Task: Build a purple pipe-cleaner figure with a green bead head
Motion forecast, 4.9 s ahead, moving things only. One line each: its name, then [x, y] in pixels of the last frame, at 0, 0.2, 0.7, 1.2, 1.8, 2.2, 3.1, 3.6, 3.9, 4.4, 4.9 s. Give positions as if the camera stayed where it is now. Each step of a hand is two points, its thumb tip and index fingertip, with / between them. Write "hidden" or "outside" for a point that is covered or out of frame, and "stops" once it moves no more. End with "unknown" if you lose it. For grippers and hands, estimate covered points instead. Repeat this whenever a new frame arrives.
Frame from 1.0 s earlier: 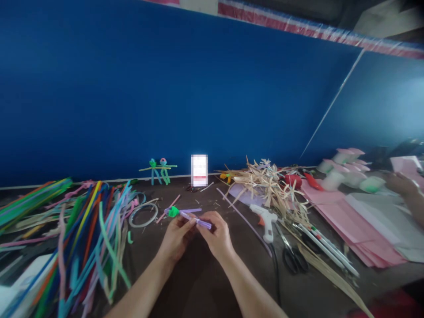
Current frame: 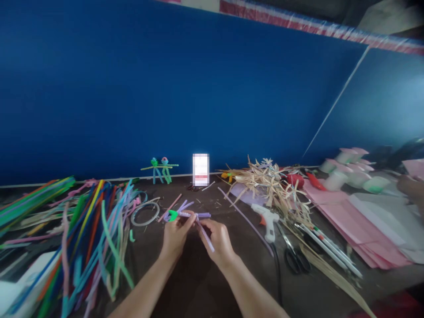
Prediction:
left hand: [194, 216]/[193, 215] [195, 217]/[194, 215] [200, 222]/[199, 219] [202, 224]/[199, 221] [197, 218]/[194, 215] [195, 216]/[192, 214] [196, 218]/[195, 217] [199, 219]/[198, 217] [201, 220]/[201, 221] [201, 221]/[202, 224] [202, 223]/[201, 228]
right hand: [200, 228]/[193, 226] [203, 225]/[196, 225] [208, 218]/[206, 224] [205, 218]/[211, 220] [204, 223]/[202, 223] [199, 228]/[198, 226] [204, 225]/[202, 220] [205, 218]/[205, 227] [205, 220]/[203, 223] [205, 220]/[205, 229] [207, 217]/[211, 225]

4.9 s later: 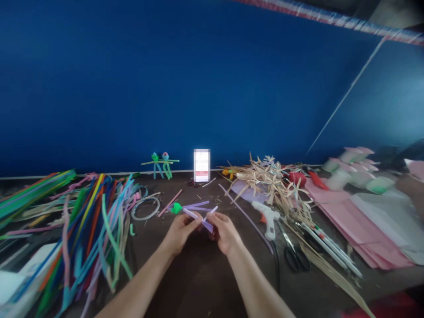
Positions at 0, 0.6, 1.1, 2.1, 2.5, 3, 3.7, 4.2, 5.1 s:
left hand: [203, 219]/[201, 224] [195, 212]/[197, 214] [194, 213]/[195, 212] [198, 213]/[200, 215] [202, 217]/[203, 216] [200, 217]/[202, 219] [197, 213]/[197, 217] [198, 215]/[198, 218] [198, 216]/[200, 217]
right hand: [207, 213]/[211, 221] [202, 222]/[199, 224] [200, 223]/[199, 225] [207, 219]/[205, 215] [206, 218]/[205, 223] [205, 220]/[204, 222] [210, 218]/[207, 213] [208, 220]/[200, 214] [207, 219]/[205, 226]

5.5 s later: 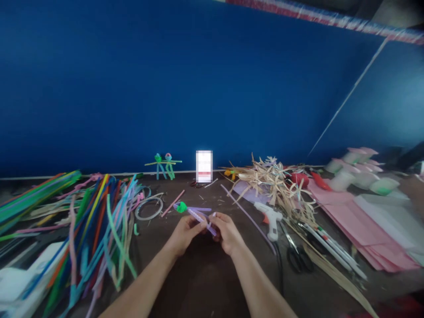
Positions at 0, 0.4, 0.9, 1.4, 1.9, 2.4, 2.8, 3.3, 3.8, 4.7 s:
purple pipe-cleaner figure with green bead head: [193, 214] [187, 212] [184, 212] [183, 211] [184, 211] [185, 213] [189, 213] [186, 214] stops
left hand: [207, 223]/[206, 225] [203, 217]/[203, 217] [198, 214]/[199, 215] [197, 212]/[196, 214] [200, 213]/[198, 215] [201, 217]/[200, 219] [204, 220]/[203, 222] [205, 220]/[204, 219] [205, 220]/[204, 223] [204, 222]/[199, 225]
right hand: [210, 215]/[212, 222] [207, 212]/[206, 223] [201, 220]/[200, 231] [206, 219]/[209, 224] [207, 227]/[202, 217] [207, 216]/[209, 221] [209, 215]/[212, 225] [210, 212]/[211, 219] [209, 214]/[212, 218] [210, 221]/[204, 219]

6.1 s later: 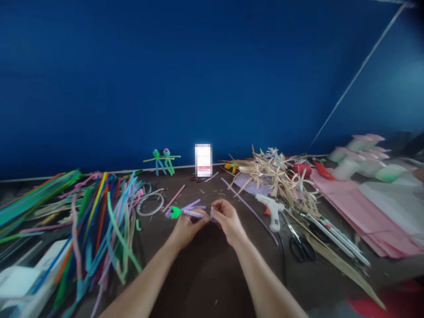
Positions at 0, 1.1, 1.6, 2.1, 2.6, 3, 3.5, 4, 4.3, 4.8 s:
left hand: [209, 218]/[209, 221] [202, 210]/[203, 211] [207, 217]/[207, 220] [203, 210]/[202, 213] [202, 210]/[202, 209] [200, 209]/[202, 209] [202, 210]/[203, 213] [204, 212]/[205, 214] [202, 209]/[201, 210] [206, 213]/[205, 216]
right hand: [212, 211]/[213, 207] [209, 213]/[207, 218] [209, 210]/[213, 221] [217, 206]/[215, 205] [206, 212]/[206, 220] [206, 217]/[204, 219] [207, 212]/[207, 211] [211, 209]/[215, 216] [209, 210]/[209, 211] [210, 214]/[209, 217]

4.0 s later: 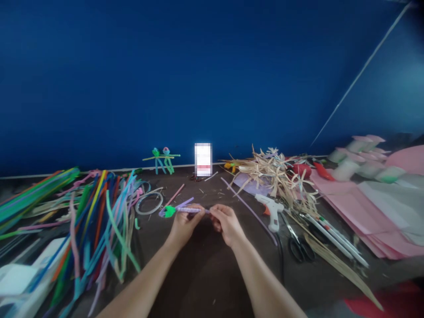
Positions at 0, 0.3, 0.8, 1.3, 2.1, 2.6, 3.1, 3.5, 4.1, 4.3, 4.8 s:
left hand: [204, 211]/[205, 213] [202, 208]/[201, 209] [205, 212]/[205, 215] [209, 217]/[210, 221] [203, 210]/[203, 211] [200, 208]/[201, 210] [204, 211]/[202, 213] [202, 210]/[202, 213] [205, 213]/[206, 216] [206, 214]/[207, 217] [203, 210]/[203, 213]
right hand: [211, 209]/[214, 216] [208, 209]/[209, 211] [209, 213]/[208, 217] [211, 215]/[214, 220] [207, 213]/[206, 215] [206, 217]/[205, 216] [208, 216]/[206, 214] [208, 216]/[206, 215] [209, 215]/[213, 216] [210, 216]/[215, 217] [207, 210]/[209, 217]

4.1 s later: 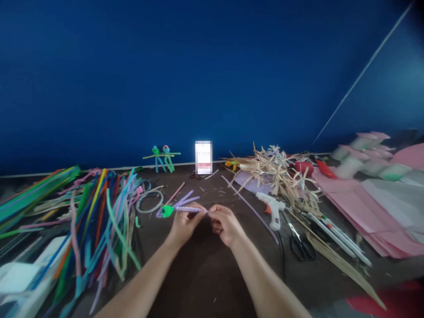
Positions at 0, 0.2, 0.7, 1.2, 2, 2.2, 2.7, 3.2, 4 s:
purple pipe-cleaner figure with green bead head: [182, 209] [183, 209] [183, 203] [185, 199] [196, 196] [193, 197] [194, 198] [194, 200] [188, 200]
left hand: [205, 211]/[206, 214] [207, 213]/[207, 216] [204, 209]/[203, 212] [198, 203]/[199, 200] [194, 201]/[201, 199] [192, 199]/[196, 197] [193, 200]/[194, 197] [193, 200]/[193, 199] [190, 197]/[188, 201]
right hand: [209, 214]/[213, 214] [210, 215]/[215, 216] [207, 208]/[209, 216] [208, 208]/[210, 214] [200, 219]/[200, 224] [199, 220]/[199, 227] [198, 221]/[195, 224] [198, 220]/[197, 226] [203, 212]/[206, 226]

